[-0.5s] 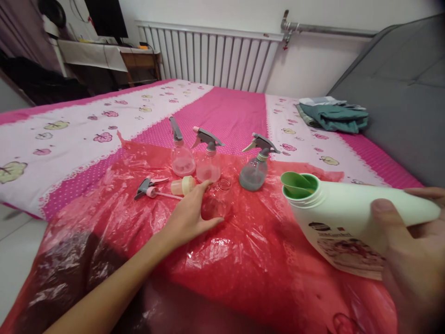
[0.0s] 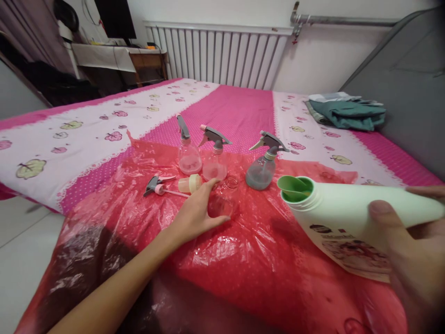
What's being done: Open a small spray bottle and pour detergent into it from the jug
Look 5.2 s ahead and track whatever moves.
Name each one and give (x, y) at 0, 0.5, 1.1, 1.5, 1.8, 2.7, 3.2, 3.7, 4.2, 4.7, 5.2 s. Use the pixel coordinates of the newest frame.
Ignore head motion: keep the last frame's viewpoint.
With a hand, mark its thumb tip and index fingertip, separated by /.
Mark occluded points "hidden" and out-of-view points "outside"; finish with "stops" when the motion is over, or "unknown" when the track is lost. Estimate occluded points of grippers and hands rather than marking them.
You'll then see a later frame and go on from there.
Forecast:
pale green detergent jug: (362, 223) (364, 223) (380, 225) (378, 225) (378, 225) (380, 225) (380, 225) (380, 225) (378, 225) (377, 226) (375, 227)
right hand: (358, 207)/(405, 188) (363, 208)/(408, 189) (385, 209)/(425, 193) (383, 208)/(424, 193) (383, 207)/(424, 190) (389, 207)/(429, 192) (388, 206)/(428, 192) (386, 207)/(427, 193) (385, 206)/(425, 193) (381, 207)/(425, 193) (378, 208)/(419, 186)

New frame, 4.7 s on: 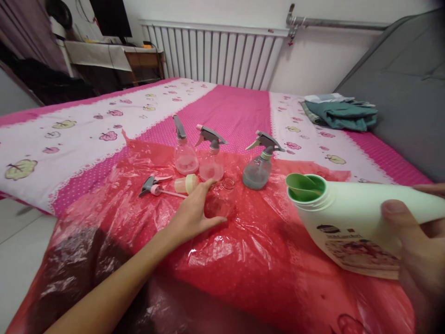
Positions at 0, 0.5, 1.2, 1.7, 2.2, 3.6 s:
pale green detergent jug: (370, 224) (368, 225) (362, 226) (362, 226) (362, 226) (355, 219)
left hand: (222, 216)/(218, 181) (224, 216)/(219, 181) (220, 214)/(219, 180) (215, 215)/(218, 181) (209, 208)/(215, 183) (222, 205)/(222, 180)
right hand: (373, 205)/(414, 192) (371, 207)/(409, 185) (365, 209)/(408, 183) unknown

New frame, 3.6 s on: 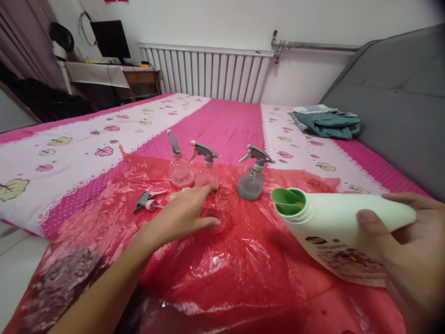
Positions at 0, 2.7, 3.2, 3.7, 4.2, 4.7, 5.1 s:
clear spray bottle body: (217, 210) (233, 226) stops
left hand: (218, 219)/(218, 194) (229, 243)/(236, 206) stops

